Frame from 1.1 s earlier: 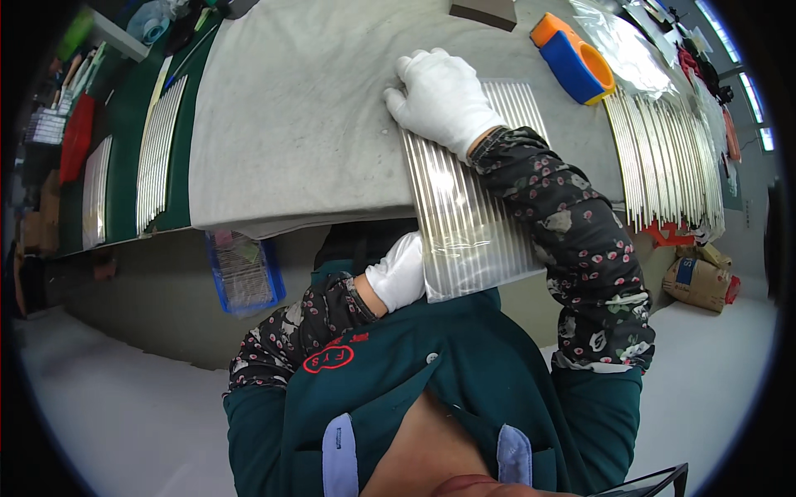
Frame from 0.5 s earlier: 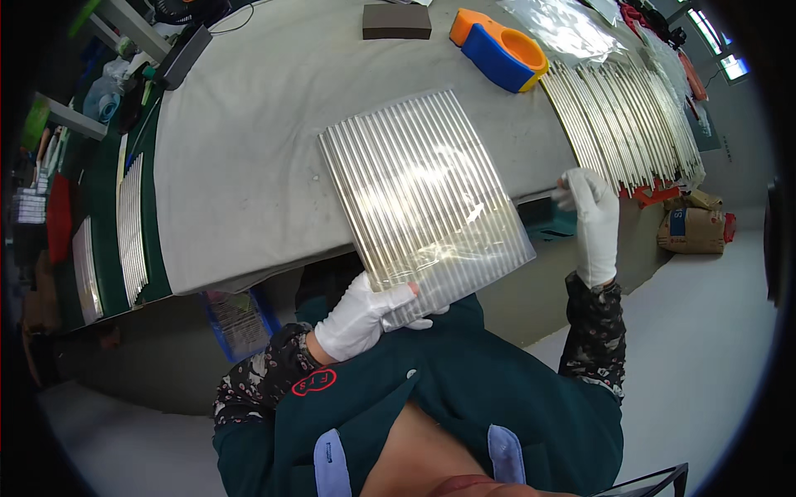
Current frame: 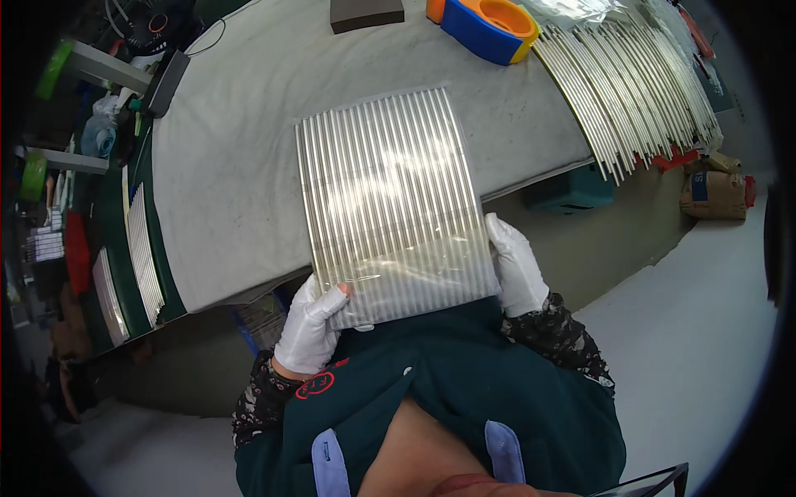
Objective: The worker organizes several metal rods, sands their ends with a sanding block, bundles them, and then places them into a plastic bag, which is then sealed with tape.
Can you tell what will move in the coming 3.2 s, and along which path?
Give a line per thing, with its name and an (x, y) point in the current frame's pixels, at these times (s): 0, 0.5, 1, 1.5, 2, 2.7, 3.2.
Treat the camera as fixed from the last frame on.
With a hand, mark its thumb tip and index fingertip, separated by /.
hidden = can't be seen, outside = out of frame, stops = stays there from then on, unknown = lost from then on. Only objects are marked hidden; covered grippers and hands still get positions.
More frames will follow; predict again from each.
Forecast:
clear plastic bag of metal rods: (394, 209) (402, 198) (404, 177) (386, 204) (198, 273) (111, 302) (110, 299)
left hand: (343, 283)/(355, 267) (356, 272)/(385, 255) (386, 241)/(414, 223) (381, 276)/(400, 243) (226, 337)/(229, 296) (111, 350)/(111, 328) (119, 328)/(117, 326)
right hand: (489, 218)/(464, 223) (485, 216)/(461, 217) (484, 220)/(463, 188) (467, 247)/(436, 203) (244, 271)/(233, 244) (117, 287)/(120, 286) (118, 324)/(122, 323)

